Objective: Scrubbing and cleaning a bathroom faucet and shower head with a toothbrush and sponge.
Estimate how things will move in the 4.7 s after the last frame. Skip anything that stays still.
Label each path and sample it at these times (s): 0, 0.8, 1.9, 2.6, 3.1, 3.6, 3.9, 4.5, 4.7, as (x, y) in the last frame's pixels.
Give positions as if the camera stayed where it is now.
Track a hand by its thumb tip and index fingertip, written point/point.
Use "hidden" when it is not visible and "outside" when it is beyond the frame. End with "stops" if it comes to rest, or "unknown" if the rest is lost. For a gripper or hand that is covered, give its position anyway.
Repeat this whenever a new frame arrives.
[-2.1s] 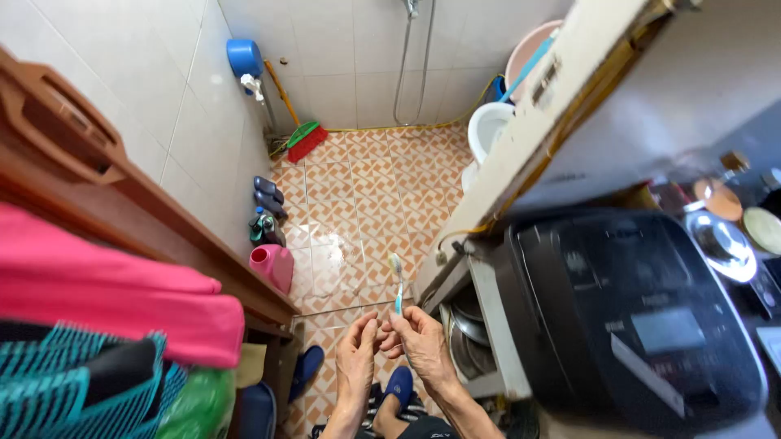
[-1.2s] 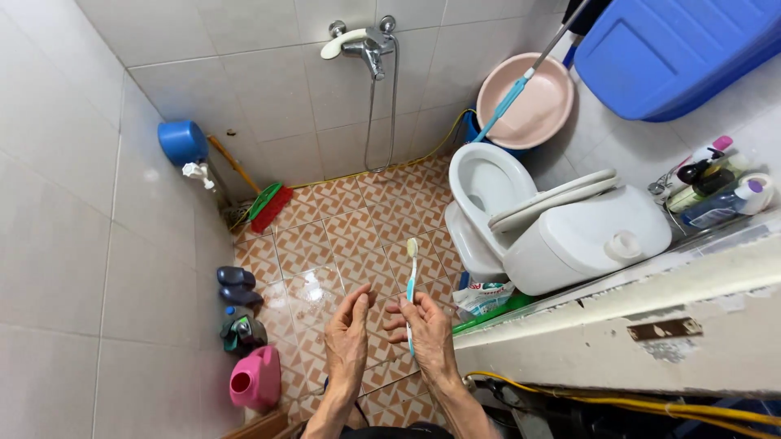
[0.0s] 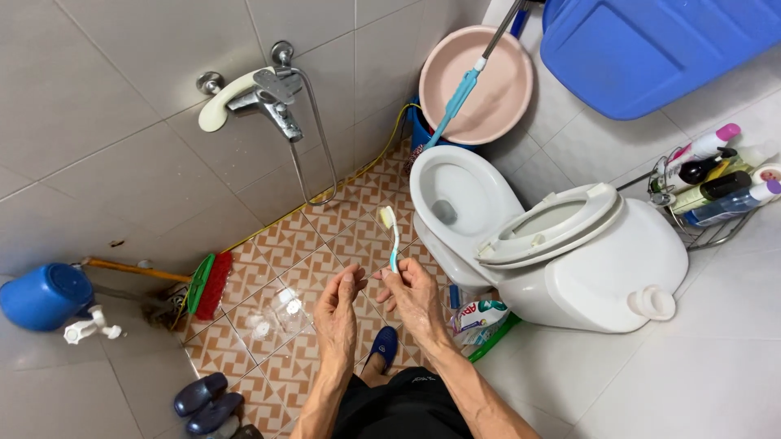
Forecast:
blue and white toothbrush: (394, 250) (379, 161) (380, 101) (359, 113) (337, 127) (345, 116) (338, 141) (364, 128) (344, 111)
white handheld shower head with hose: (229, 98) (229, 98) (289, 56) (353, 80) (329, 92) (335, 83) (328, 111) (352, 99) (316, 88)
chrome faucet lever: (275, 89) (275, 89) hidden (273, 79) (272, 68) (277, 71) (273, 74) (283, 75) (283, 75)
left hand: (347, 278)/(356, 268) (301, 141)/(311, 140) (314, 67)/(317, 87) (292, 93)/(304, 109) (288, 81)/(298, 92) (295, 95)/(305, 107) (290, 101)/(301, 113) (350, 122)/(359, 127) (329, 100)/(338, 103)
right hand: (386, 273)/(384, 277) (370, 175)/(371, 183) (360, 104)/(361, 108) (337, 114)/(346, 117) (320, 123)/(329, 135) (327, 118)/(334, 122) (323, 141)/(330, 145) (355, 134)/(355, 131) (332, 120)/(334, 118)

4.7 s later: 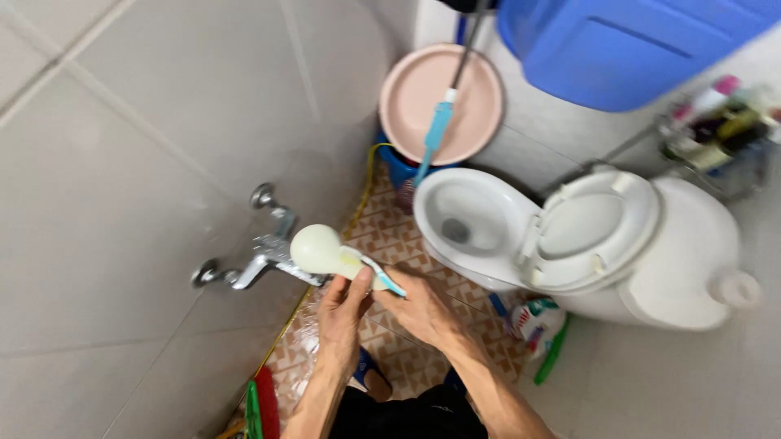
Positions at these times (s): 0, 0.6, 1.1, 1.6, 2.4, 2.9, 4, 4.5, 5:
blue and white toothbrush: (381, 274) (395, 264) (389, 276) (403, 279) (489, 305) (398, 253) (384, 286) (542, 287) (742, 305)
white handheld shower head with hose: (336, 257) (245, 257) (247, 267) (244, 248) (427, 240) hidden (333, 245) stops
left hand: (363, 274)/(367, 262) (229, 253)/(243, 248) (230, 268)/(246, 263) (270, 238)/(278, 235) (443, 230)/(447, 247) (366, 346)/(361, 348) (227, 266)/(226, 247) (244, 253)/(242, 241) unknown
right hand: (374, 294)/(371, 285) (400, 289)/(394, 276) (395, 300)/(390, 284) (409, 301)/(400, 293) (471, 323)/(467, 321) (380, 259)/(381, 269) (373, 298)/(369, 295) (540, 308)/(531, 299) (739, 320)/(716, 312)

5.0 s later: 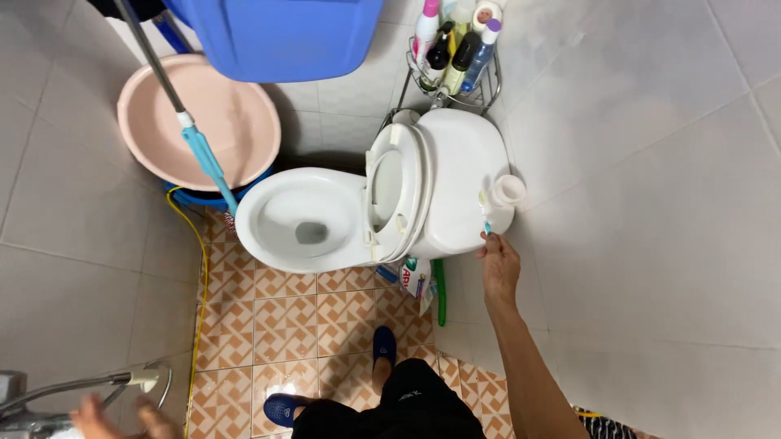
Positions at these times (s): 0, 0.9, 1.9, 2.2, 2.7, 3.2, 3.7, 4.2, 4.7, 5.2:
blue and white toothbrush: (487, 223) (474, 188) (480, 184) (480, 200) (483, 181) (475, 204) (421, 224) (207, 380) (24, 417) outside
white toilet seat and lid: (397, 190) (400, 168) (291, 247) (301, 235) stops
right hand: (489, 238)/(477, 238) (473, 215)/(478, 199) (486, 202)/(487, 191) (484, 217)/(484, 203) (481, 202)/(484, 188) (472, 223)/(479, 209) (430, 248)/(430, 227) (229, 375)/(202, 377) (49, 423)/(49, 414) outside

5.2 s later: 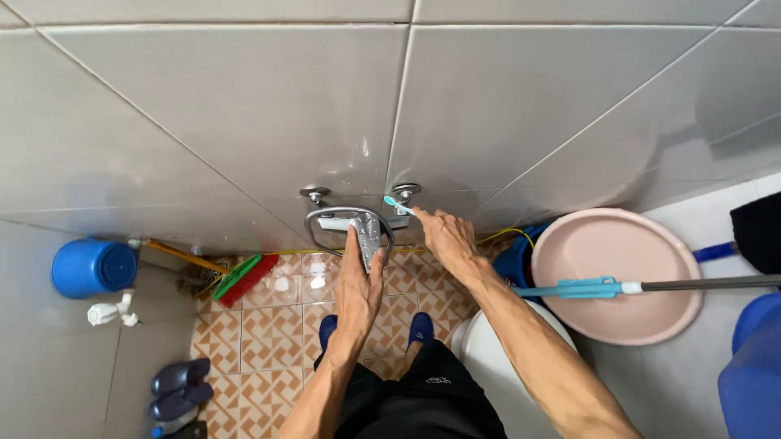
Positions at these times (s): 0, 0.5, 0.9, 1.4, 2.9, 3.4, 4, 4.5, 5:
blue and white toothbrush: (408, 210) (417, 221) (412, 216) (419, 220) (412, 235) (419, 225) (415, 222) stops
left hand: (377, 251)/(346, 225) (373, 251)/(337, 227) (376, 249)/(340, 224) (378, 249)/(342, 224) (379, 260)/(348, 224) (370, 258)/(339, 225) (370, 257)/(338, 228) (370, 264)/(338, 233) (368, 265)/(337, 234)
right hand: (429, 226)/(420, 213) (435, 231)/(424, 215) (437, 230)/(428, 215) (440, 231)/(431, 217) (420, 255)/(423, 239) (436, 240)/(431, 225) (433, 229)/(424, 218) stops

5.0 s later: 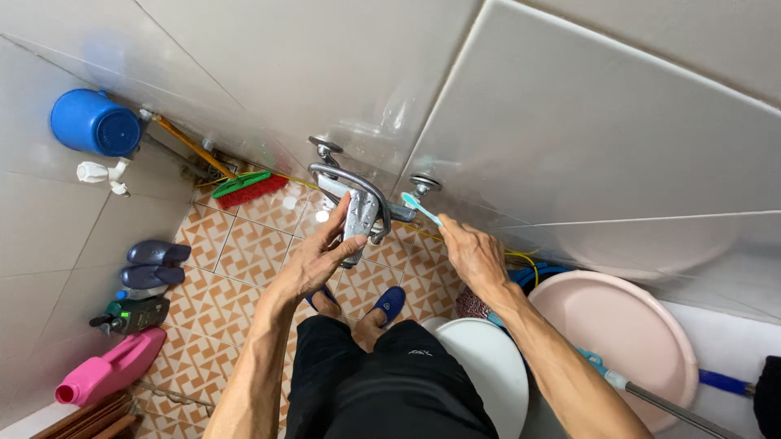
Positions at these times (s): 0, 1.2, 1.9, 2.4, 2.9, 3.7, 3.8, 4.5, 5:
blue and white toothbrush: (428, 213) (435, 219) (423, 206) (469, 251) (426, 398) (476, 373) (489, 361) (435, 316) (390, 282)
white handheld shower head with hose: hidden hidden hidden hidden hidden (471, 336) (481, 342) (453, 297) (401, 254)
chrome faucet lever: (360, 216) (362, 216) (360, 210) (379, 224) (379, 224) (379, 224) (379, 224) (377, 203) (376, 202)
left hand: (360, 240)/(345, 194) (360, 239)/(346, 193) (359, 233)/(343, 193) (330, 229)/(327, 234) (395, 285)/(412, 269) (404, 319)/(428, 311) (398, 330)/(436, 317) (372, 238)/(385, 215) (356, 257)/(369, 232)
right hand: (444, 234)/(442, 218) (446, 233)/(446, 218) (434, 223)/(438, 216) (466, 274)/(469, 265) (406, 405)/(399, 396) (459, 357)/(444, 343) (466, 341)/(452, 326) (396, 308)/(408, 304) (357, 295)/(367, 300)

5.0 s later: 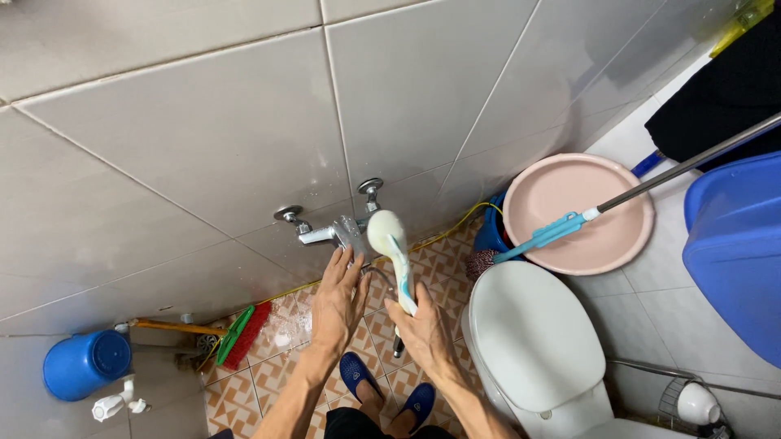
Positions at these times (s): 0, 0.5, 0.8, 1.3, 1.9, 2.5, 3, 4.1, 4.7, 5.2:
blue and white toothbrush: (404, 276) (434, 252) (461, 294) (472, 327) (512, 390) outside outside outside outside outside
white handheld shower head with hose: (394, 251) (375, 226) (380, 208) (436, 213) (414, 264) hidden hidden hidden (545, 337) (545, 337)
left hand: (368, 278)/(362, 255) (345, 274)/(339, 253) (336, 225)/(334, 209) (415, 214)/(412, 198) (398, 236)/(397, 238) (431, 270)/(434, 258) outside/(544, 430) outside outside outside
right hand: (391, 303)/(401, 302) (417, 269)/(401, 268) (445, 306)/(432, 309) (453, 331)/(441, 334) (488, 392)/(476, 392) outside outside outside outside outside

